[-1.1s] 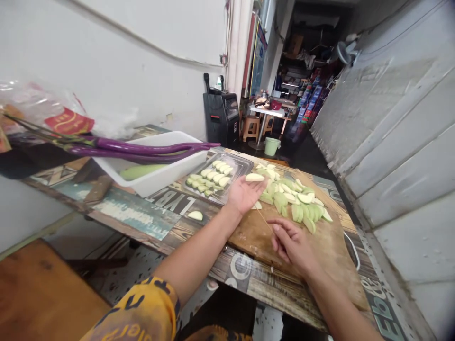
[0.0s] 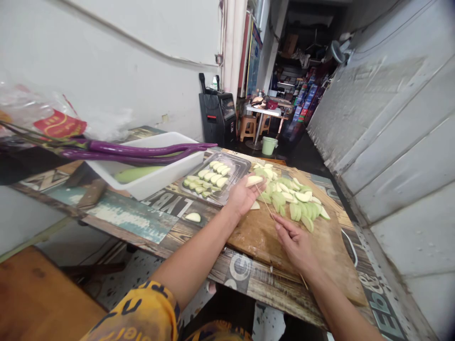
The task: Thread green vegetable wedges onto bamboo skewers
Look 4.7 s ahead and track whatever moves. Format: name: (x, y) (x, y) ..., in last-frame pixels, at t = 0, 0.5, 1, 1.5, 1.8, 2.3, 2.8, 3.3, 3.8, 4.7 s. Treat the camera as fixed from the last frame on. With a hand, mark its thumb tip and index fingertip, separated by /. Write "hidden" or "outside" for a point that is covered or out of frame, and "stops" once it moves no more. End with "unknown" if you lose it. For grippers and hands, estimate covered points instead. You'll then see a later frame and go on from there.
bamboo skewer: (279, 230) (280, 233) (279, 237) (284, 240) (275, 239) (276, 235) (286, 247) (277, 249) (281, 252) (293, 218)
broad green vegetable wedge: (255, 180) (255, 180) (258, 183) (258, 184) (256, 183) (259, 185) (261, 188) (264, 191) (268, 196) (281, 198)
left hand: (249, 176)/(255, 174) (249, 176)/(256, 174) (254, 179)/(259, 177) (251, 177)/(261, 178) (251, 177)/(257, 177) (255, 177)/(259, 180) (259, 184)/(261, 185) (262, 185)/(264, 187) (267, 192)/(270, 194) (279, 194)/(284, 192)
right hand: (276, 225)/(270, 216) (275, 226)/(269, 216) (273, 224)/(266, 223) (268, 208)/(263, 210) (262, 204)/(259, 208) (264, 211)/(260, 214) (266, 206)/(265, 210) (266, 209)/(262, 214) (269, 205)/(270, 214) (285, 206)/(280, 213)

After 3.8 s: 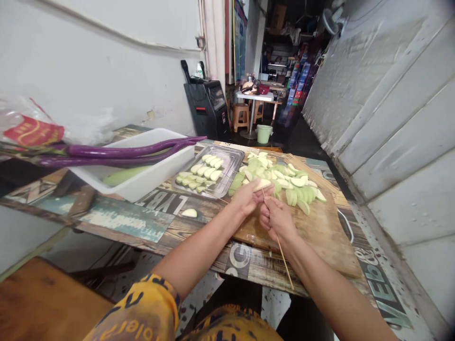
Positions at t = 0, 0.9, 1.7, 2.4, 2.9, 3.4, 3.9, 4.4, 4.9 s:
bamboo skewer: (277, 238) (288, 204) (302, 196) (270, 199) (269, 198) (269, 199) (267, 201) stops
broad green vegetable wedge: (262, 185) (275, 185) (301, 186) (273, 202) (273, 202) (272, 202) (268, 203) stops
left hand: (261, 180)/(264, 182) (273, 181)/(278, 179) unknown
right hand: (263, 194)/(265, 202) (279, 192)/(274, 200) (302, 193)/(294, 198) (276, 209)/(272, 215) (276, 209)/(271, 215) (276, 209)/(271, 215) (271, 208)/(268, 215) stops

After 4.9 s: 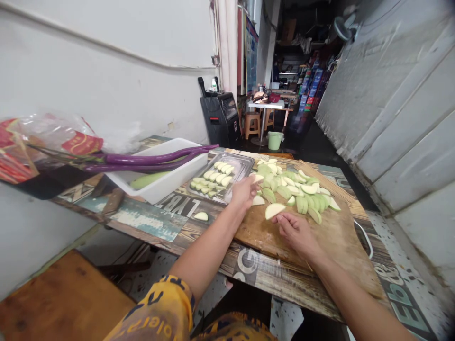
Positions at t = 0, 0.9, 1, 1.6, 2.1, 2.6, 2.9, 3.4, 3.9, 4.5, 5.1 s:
bamboo skewer: (274, 208) (275, 209) (278, 210) (284, 209) (313, 203) (310, 203) (310, 204) (307, 203) (294, 200) (277, 208) (277, 208)
broad green vegetable wedge: (274, 210) (274, 207) (276, 204) (281, 202) (312, 191) (308, 193) (308, 194) (305, 195) (294, 198) (279, 209) (278, 209)
green vegetable wedge: (258, 178) (261, 180) (264, 183) (278, 193) (311, 182) (306, 184) (306, 184) (303, 186) (290, 189) (272, 201) (273, 201)
left hand: (256, 175)/(255, 177) (261, 178)/(260, 182) (263, 178)/(263, 182) (276, 186)/(275, 193) (270, 198)/(277, 193) (271, 200)/(276, 195) (278, 200)/(281, 198) (277, 200)/(279, 200) (266, 182)/(265, 175) (252, 177)/(250, 175) (252, 176)/(252, 175)
right hand: (276, 216)/(273, 223) (277, 213)/(274, 220) (278, 210)/(274, 217) (282, 208)/(278, 215) (312, 196)/(306, 200) (308, 198)/(301, 203) (308, 199)/(300, 203) (306, 199)/(299, 204) (297, 204)/(290, 210) (282, 216)/(278, 223) (282, 215)/(278, 223)

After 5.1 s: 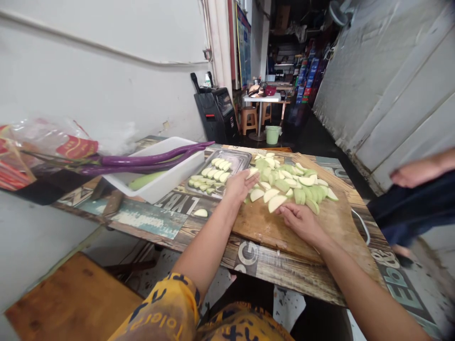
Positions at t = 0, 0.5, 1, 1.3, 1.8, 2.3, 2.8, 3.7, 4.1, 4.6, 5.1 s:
bamboo skewer: (275, 201) (275, 201) (277, 202) (277, 202) (273, 204) (274, 205) (277, 206) (313, 191) (297, 191) (279, 197) (273, 201)
broad green vegetable wedge: (277, 202) (277, 203) (278, 203) (277, 202) (273, 204) (273, 204) (274, 202) (313, 182) (296, 187) (281, 199) (276, 204)
green vegetable wedge: (271, 194) (270, 195) (272, 195) (271, 195) (268, 196) (269, 195) (270, 192) (312, 173) (295, 178) (274, 191) (269, 195)
green vegetable wedge: (252, 171) (252, 172) (257, 174) (257, 175) (256, 174) (259, 177) (266, 182) (310, 165) (292, 170) (269, 184) (264, 189)
small green vegetable wedge: hidden hidden hidden hidden hidden hidden hidden hidden (268, 185) (251, 173) (250, 171)
left hand: (250, 171)/(249, 170) (250, 171)/(248, 171) (253, 171)/(252, 170) (255, 172)/(255, 171) (254, 170)/(257, 171) (257, 173)/(259, 174) (265, 177)/(269, 178) (275, 199)/(278, 194) (271, 178)/(273, 179) (248, 163)/(250, 172) (247, 167)/(251, 169)
right hand: (280, 208)/(277, 215) (281, 208)/(278, 215) (281, 207)/(278, 215) (280, 207)/(278, 214) (276, 210)/(273, 218) (275, 208)/(273, 215) (276, 208)/(273, 214) (313, 188)/(307, 193) (300, 194)/(293, 199) (284, 205)/(279, 212) (280, 210)/(275, 216)

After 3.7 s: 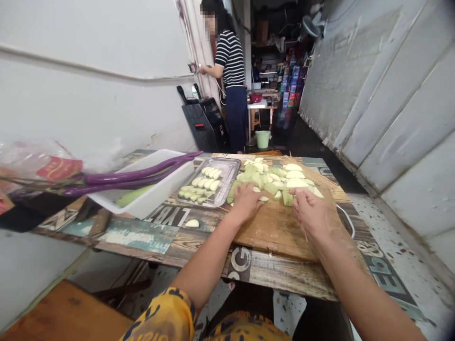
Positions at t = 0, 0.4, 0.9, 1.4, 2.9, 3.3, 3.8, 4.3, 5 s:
bamboo skewer: (297, 191) (283, 193) (267, 200) (262, 204) stops
broad green vegetable wedge: (296, 183) (282, 189) (269, 201) (265, 207) stops
green vegetable wedge: (295, 175) (280, 181) (262, 194) (258, 199) stops
green vegetable wedge: (292, 168) (277, 173) (257, 188) (252, 193) stops
small green vegetable wedge: hidden (257, 190) (240, 179) (239, 178) (240, 179) (240, 179) (243, 179) stops
left hand: (265, 203)/(268, 198) (259, 183)/(261, 183) (236, 170)/(239, 179) (236, 173)/(240, 175) (237, 176)/(241, 175) (237, 176)/(243, 175) (239, 176)/(244, 175) (243, 177)/(247, 176) (239, 175)/(249, 175)
right hand: (297, 189)/(293, 194) (286, 196)/(281, 201) (272, 208)/(269, 214) (269, 213)/(265, 219) (268, 214)/(265, 221) (268, 214)/(265, 221) (268, 213)/(265, 221) stops

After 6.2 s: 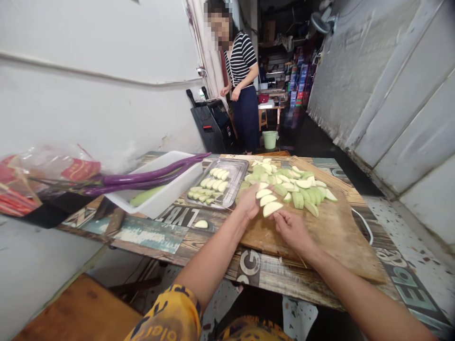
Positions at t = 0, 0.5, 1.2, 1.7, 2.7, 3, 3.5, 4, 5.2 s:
left hand: (262, 182)/(267, 184) (261, 179)/(266, 183) (263, 182)/(266, 184) (263, 182)/(264, 183) (260, 179)/(265, 182) (271, 185)/(274, 188) (270, 184)/(270, 187) (272, 184)/(277, 189) (276, 187)/(280, 192)

